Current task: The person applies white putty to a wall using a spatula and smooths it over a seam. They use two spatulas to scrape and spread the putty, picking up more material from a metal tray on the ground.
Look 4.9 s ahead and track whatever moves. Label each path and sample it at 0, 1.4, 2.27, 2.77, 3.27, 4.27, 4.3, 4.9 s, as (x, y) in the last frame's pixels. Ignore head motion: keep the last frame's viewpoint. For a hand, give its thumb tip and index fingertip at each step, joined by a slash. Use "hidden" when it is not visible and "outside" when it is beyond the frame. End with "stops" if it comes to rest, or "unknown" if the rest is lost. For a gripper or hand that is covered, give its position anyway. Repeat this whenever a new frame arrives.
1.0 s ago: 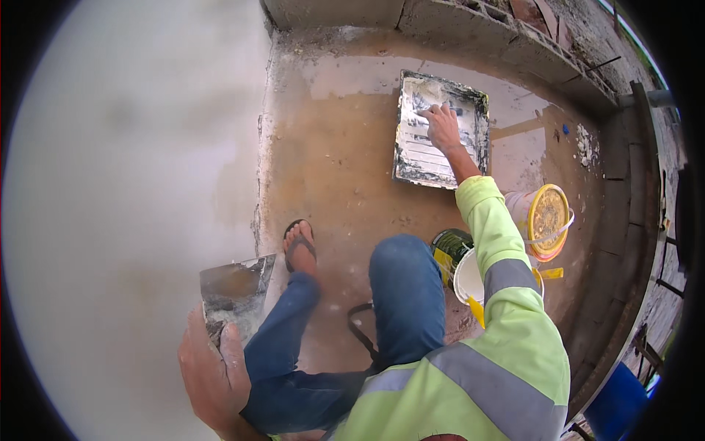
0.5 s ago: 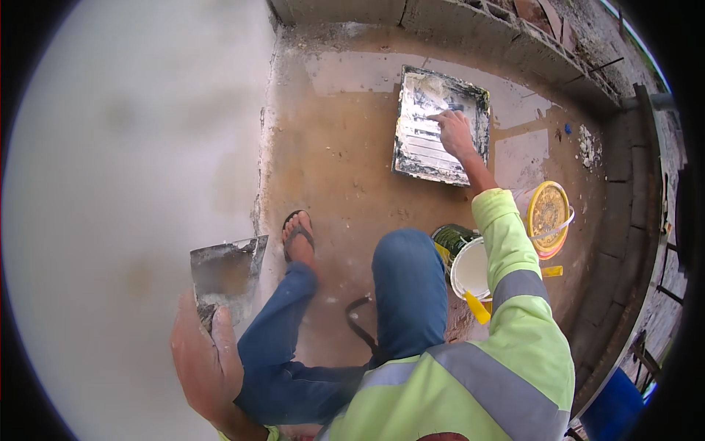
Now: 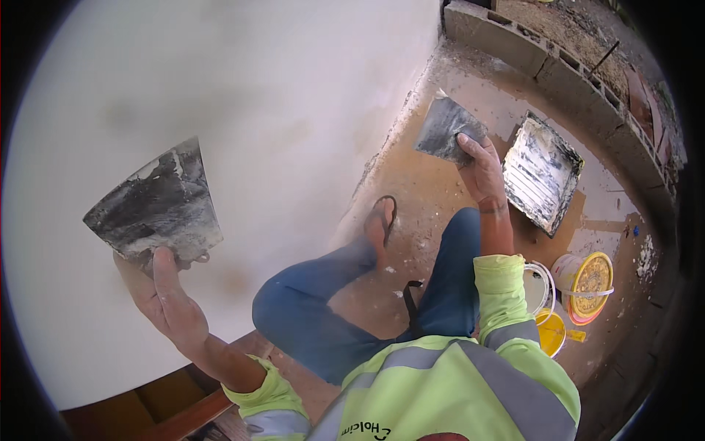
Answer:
wide metal putty scraper: (163, 206) (160, 168) (160, 168) (162, 167) (167, 166) (201, 230) (207, 226) (246, 206)
small metal putty scraper: (448, 130) (330, 125) (310, 157) (317, 116) (321, 119) (312, 122) (316, 126) (330, 124)
left hand: (157, 245)/(138, 214) (161, 202)/(141, 175) (161, 203)/(147, 174) (164, 202)/(151, 170) (166, 201)/(147, 169) (194, 254)/(167, 225) (198, 254)/(172, 223) (244, 226)/(242, 215)
right hand: (459, 137)/(452, 123) (339, 142)/(326, 119) (336, 168)/(310, 147) (335, 136)/(319, 114) (335, 143)/(316, 116) (329, 136)/(313, 114) (329, 140)/(314, 118) (335, 106)/(334, 111)

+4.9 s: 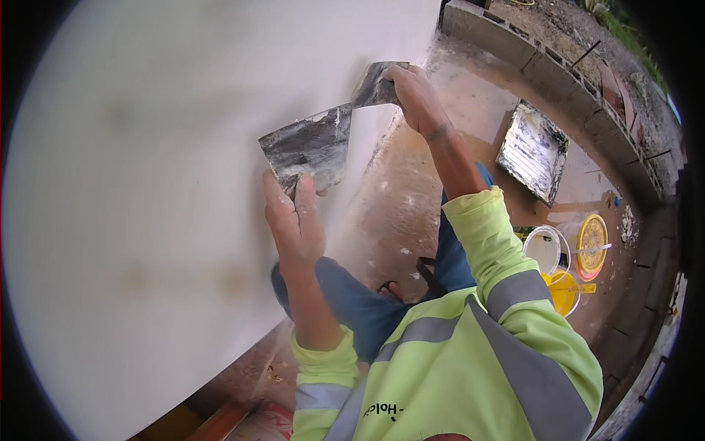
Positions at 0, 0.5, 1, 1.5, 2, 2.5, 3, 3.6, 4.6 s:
wide metal putty scraper: (310, 148) (304, 150) (280, 157) (279, 154) (395, 205) (343, 191) (248, 165) (320, 119) (277, 178)
small metal putty scraper: (380, 85) (399, 51) (349, 114) (348, 129) (430, 187) (439, 127) (464, 139) (491, 137) (546, 161)
left hand: (306, 171)/(300, 161) (299, 174)/(293, 159) (274, 189)/(252, 156) (279, 181)/(264, 152) (386, 218)/(365, 180) (324, 219)/(306, 180) (226, 212)/(216, 169) (307, 138)/(296, 108) (269, 197)/(264, 164)
right hand: (390, 66)/(384, 73) (408, 38)/(399, 46) (367, 113)/(356, 100) (375, 124)/(363, 108) (459, 206)/(443, 197) (448, 134)/(441, 127) (478, 132)/(473, 129) (515, 139)/(509, 132) (551, 162)/(548, 156)

